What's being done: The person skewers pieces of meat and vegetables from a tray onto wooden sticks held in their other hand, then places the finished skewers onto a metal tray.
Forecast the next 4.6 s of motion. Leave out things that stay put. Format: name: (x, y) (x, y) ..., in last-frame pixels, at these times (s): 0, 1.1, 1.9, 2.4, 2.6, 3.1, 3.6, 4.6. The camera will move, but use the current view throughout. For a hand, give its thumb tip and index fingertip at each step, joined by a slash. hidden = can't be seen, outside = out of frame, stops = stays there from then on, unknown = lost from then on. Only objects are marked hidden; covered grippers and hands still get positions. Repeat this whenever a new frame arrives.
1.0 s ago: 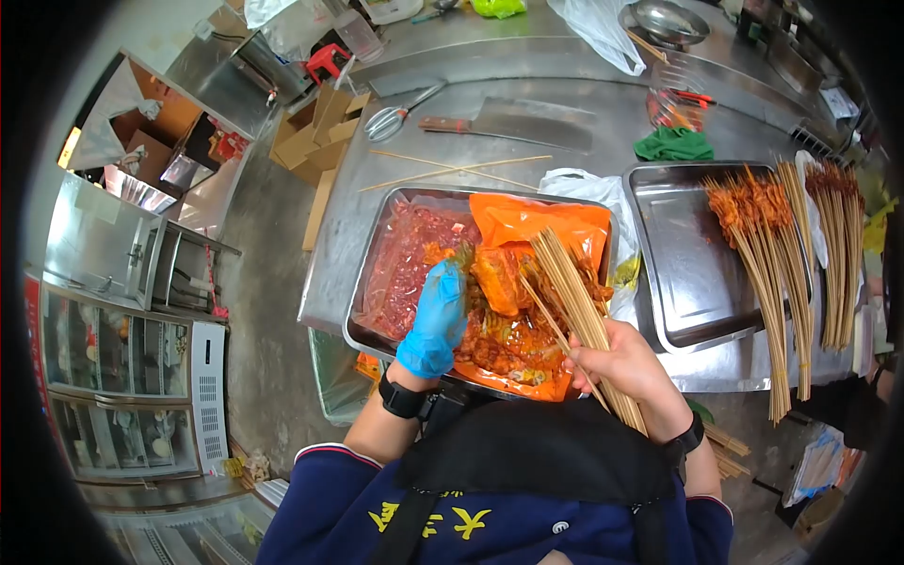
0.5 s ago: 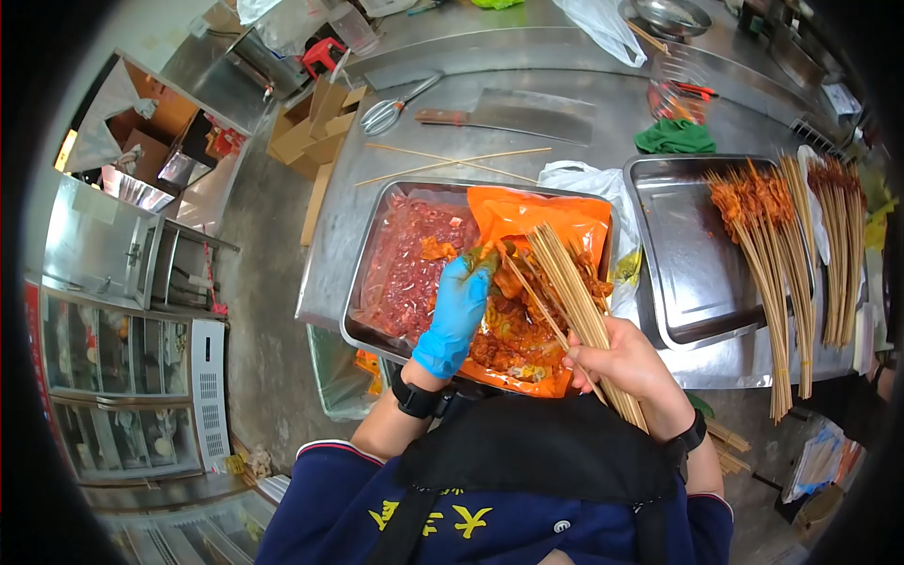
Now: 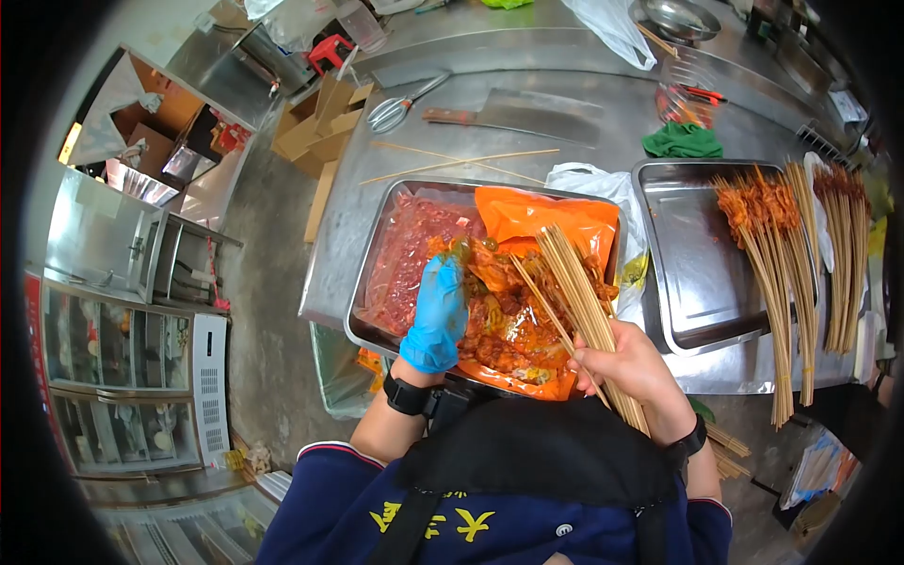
orange marinated meat piece: hidden (453, 247) (525, 274) (508, 280) (508, 281) (514, 273) (534, 284) hidden
left hand: (466, 254)/(484, 246) (457, 252)/(473, 236) (515, 287)/(528, 270) (487, 250)/(500, 239) (496, 254)/(516, 243) (485, 250)/(512, 239) (517, 279)/(521, 254) (523, 260)/(522, 236)

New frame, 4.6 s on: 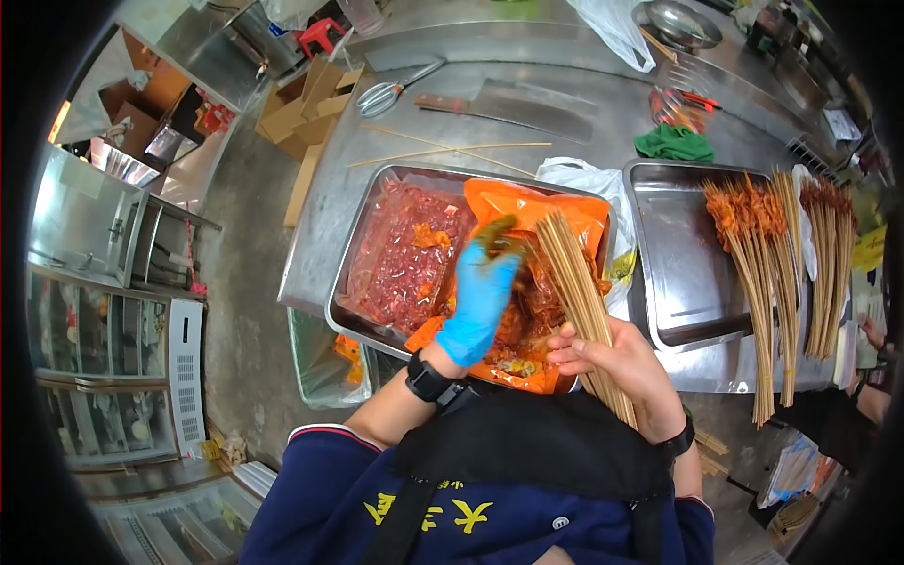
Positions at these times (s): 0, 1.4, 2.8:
left hand: (515, 250)/(514, 226) (508, 265)/(528, 248) (458, 274)/(463, 264)

